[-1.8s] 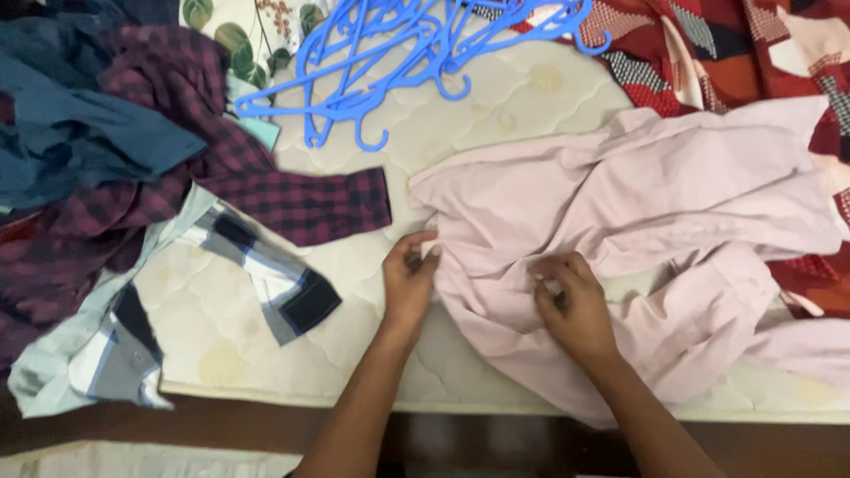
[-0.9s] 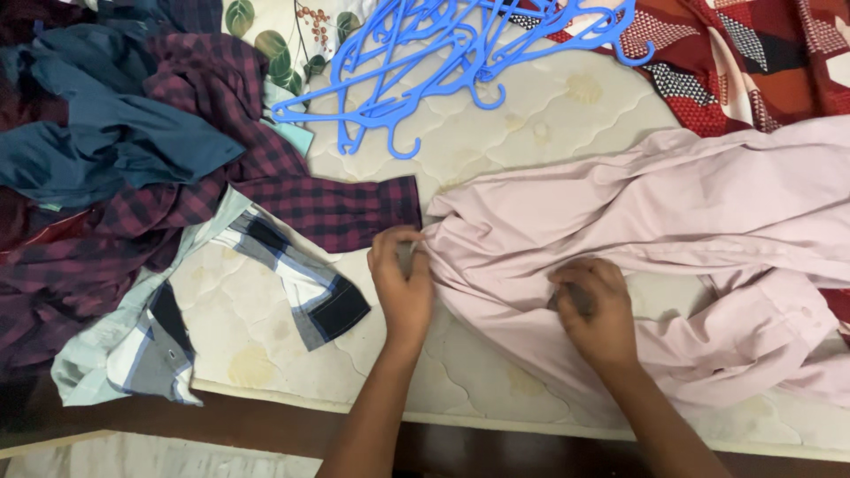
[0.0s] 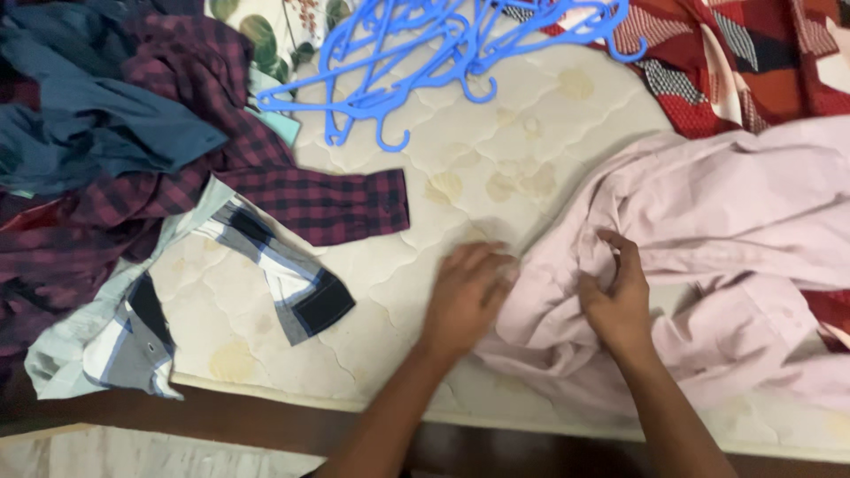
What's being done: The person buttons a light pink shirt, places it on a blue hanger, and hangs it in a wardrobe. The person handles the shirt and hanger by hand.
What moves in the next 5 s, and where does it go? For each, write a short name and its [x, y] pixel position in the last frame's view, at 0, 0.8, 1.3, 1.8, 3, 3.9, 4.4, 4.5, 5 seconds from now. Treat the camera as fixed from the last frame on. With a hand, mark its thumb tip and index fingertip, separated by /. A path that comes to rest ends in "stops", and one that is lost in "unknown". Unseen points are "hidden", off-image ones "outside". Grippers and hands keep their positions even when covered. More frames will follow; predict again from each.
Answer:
light pink shirt: [677, 259] [660, 271] [679, 269] [638, 285] [690, 293] [574, 191] [603, 208] [597, 213] [627, 235]
blue plastic hanger: [363, 86] [363, 86] [363, 86] [363, 86] [363, 86] [346, 89] [243, 158] [229, 138] [468, 156]
purple plaid shirt: [199, 166] [194, 189] stops
left hand: [503, 286]/[508, 266] [321, 214]/[339, 189] [498, 209]/[488, 214] [472, 222]/[468, 212] [580, 342]/[571, 323] [490, 314]/[440, 246] [493, 280]/[467, 237] [474, 263]/[436, 216] [453, 236]/[455, 216]
right hand: [587, 277]/[603, 234] [571, 271]/[574, 251] [529, 321]/[536, 319] [537, 308]/[549, 319] [716, 184]/[724, 174] [395, 168]/[399, 127] [375, 178]/[361, 160] [430, 175]/[411, 145] [531, 262]/[555, 207]

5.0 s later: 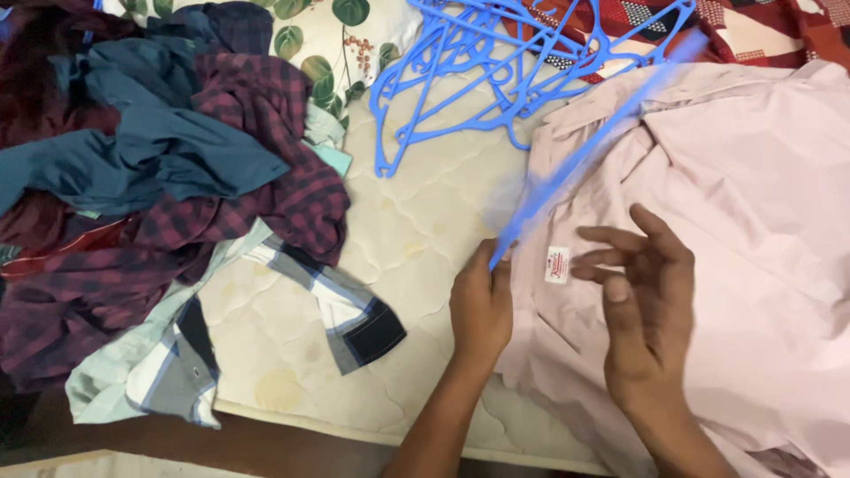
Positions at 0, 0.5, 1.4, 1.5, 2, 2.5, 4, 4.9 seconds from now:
light pink shirt: [711, 252] [722, 273] [697, 265] [695, 261] [664, 259] [664, 261] [672, 277] [647, 272]
blue plastic hanger: [578, 166] [573, 211] [622, 268] [618, 271] [615, 289] [617, 278] [546, 253] [492, 229]
left hand: [510, 257]/[511, 239] [551, 277]/[536, 259] [428, 256]/[433, 233] [416, 254]/[418, 233] [385, 281]/[403, 262] [419, 294]/[426, 282] [474, 289]/[453, 236] [473, 312]/[491, 320]
right hand: [609, 278]/[630, 226] [592, 279]/[592, 263] [696, 313]/[653, 286] [694, 312]/[654, 288] [699, 313]/[660, 300] [705, 308]/[665, 285] [606, 297]/[589, 273] [506, 306]/[500, 290]

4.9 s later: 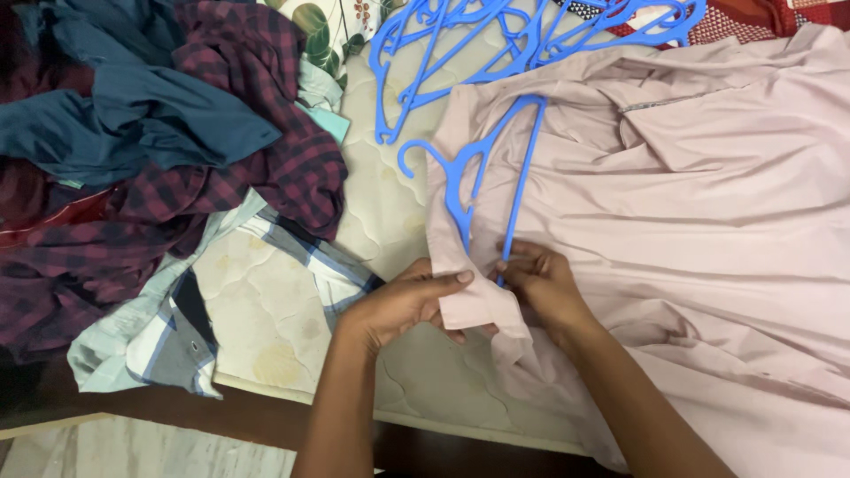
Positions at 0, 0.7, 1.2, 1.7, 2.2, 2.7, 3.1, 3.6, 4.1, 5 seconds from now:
light pink shirt: [664, 239] [663, 238] [654, 232] [653, 228] [628, 229] [651, 224] [647, 233] [646, 232] [652, 239] [673, 221]
blue plastic hanger: [489, 186] [491, 209] [445, 243] [505, 248] [545, 274] [519, 229] [484, 230] [485, 225] [492, 219] [509, 156]
left hand: [465, 276]/[482, 283] [428, 235]/[437, 246] [415, 244]/[428, 209] [385, 240]/[375, 197] [430, 137]/[411, 115] [424, 71]/[413, 55] [392, 214]/[384, 209] [426, 299]/[439, 288] [402, 312]/[402, 302] [509, 174]/[501, 165]
right hand: [499, 268]/[494, 251] [513, 273]/[500, 257] [492, 299]/[475, 279] [549, 282]/[528, 277] [607, 292]/[570, 279] [551, 259]/[530, 242] [508, 251]/[509, 248] [508, 238]/[509, 247] [510, 235]/[509, 245] [658, 243]/[650, 224]

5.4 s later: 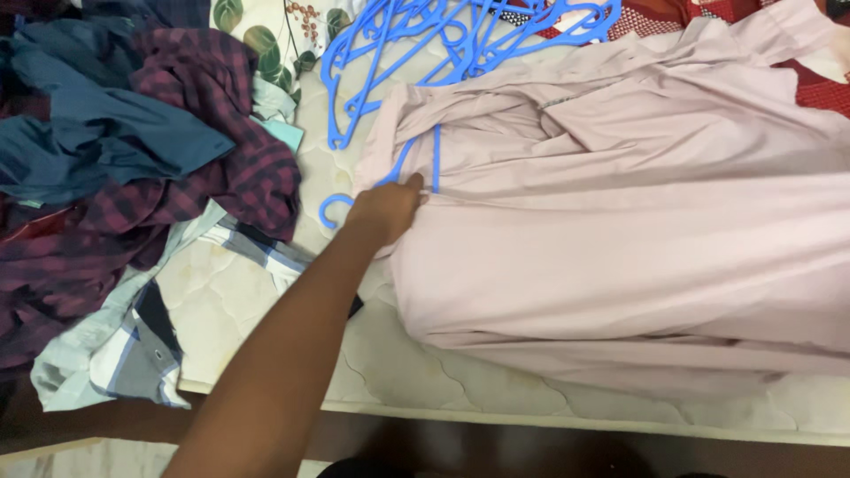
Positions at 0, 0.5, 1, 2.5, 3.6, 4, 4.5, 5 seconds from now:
light pink shirt: [618, 212] [604, 220] [606, 223] [645, 227] [647, 229] [651, 234] [660, 212] [648, 230]
blue plastic hanger: hidden hidden hidden [511, 70] [330, 104] stops
left hand: [423, 200]/[413, 192] [434, 110]/[421, 57] [465, 153]/[467, 141] [472, 104]/[484, 102] [348, 83]/[307, 46] [537, 120]/[542, 109] [441, 40]/[432, 15] [565, 119]/[566, 107]
right hand: [763, 211]/[749, 173] [642, 110]/[649, 73] [531, 128]/[526, 75] [536, 247]/[529, 219] [542, 231]/[550, 207] [538, 235]/[541, 209] [555, 264]/[542, 226] [648, 113]/[623, 96]

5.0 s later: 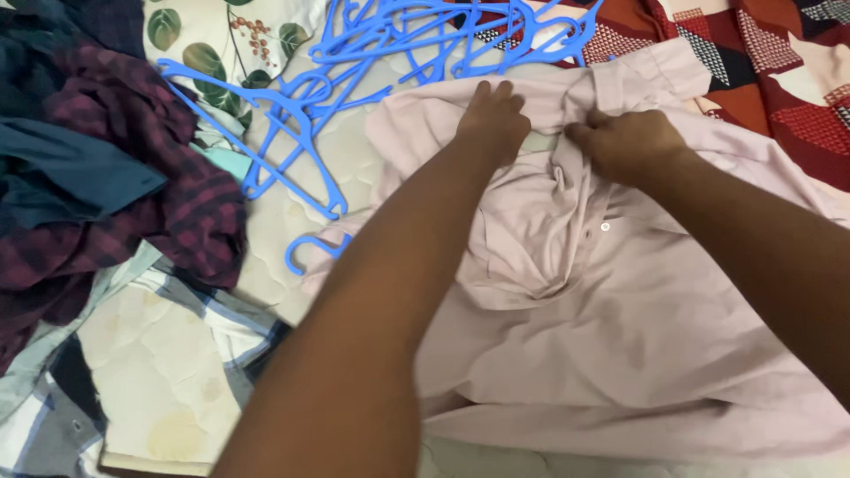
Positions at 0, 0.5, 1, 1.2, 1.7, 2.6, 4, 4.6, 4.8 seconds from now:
light pink shirt: [598, 259] [596, 270] [605, 266] [617, 265] [591, 264] [588, 263] [583, 283] [558, 284] [555, 287]
left hand: [515, 147]/[516, 134] [469, 94]/[464, 69] [378, 261]/[369, 228] [369, 292]/[359, 275] [403, 291]/[400, 275] [393, 291]/[395, 279] [381, 261]/[379, 245] [353, 297]/[340, 258] [410, 298]/[410, 271]
right hand: [594, 144]/[570, 127] [692, 138]/[672, 120] [742, 168]/[740, 142] [591, 305]/[607, 278] [549, 301]/[556, 258] [683, 289]/[672, 269] [479, 331]/[471, 312] [475, 313]/[471, 291] [470, 315]/[465, 290]

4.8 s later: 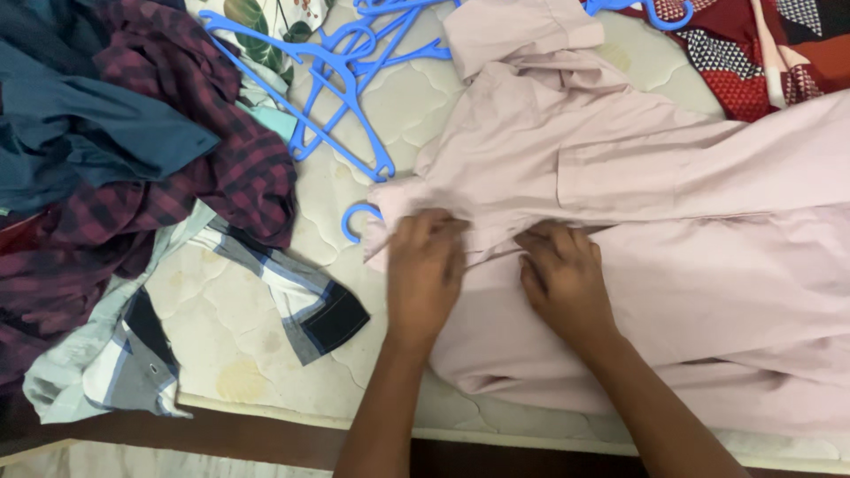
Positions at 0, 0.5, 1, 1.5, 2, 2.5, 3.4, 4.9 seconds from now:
light pink shirt: [624, 239] [629, 246] [625, 246] [631, 248] [622, 246] [614, 255] [621, 250] [620, 250]
left hand: [463, 248]/[465, 220] [445, 263]/[410, 209] [416, 293]/[386, 219] [440, 264]/[407, 240] [498, 253]/[505, 228] [500, 253]/[507, 231] [503, 251]/[496, 246] [522, 263]/[520, 248]
right hand: [525, 265]/[520, 240] [531, 265]/[533, 251] [532, 263]/[540, 248] [526, 266]/[526, 258] [511, 279]/[510, 269] [509, 278]/[510, 270] [519, 266]/[519, 253] [539, 260]/[539, 256]

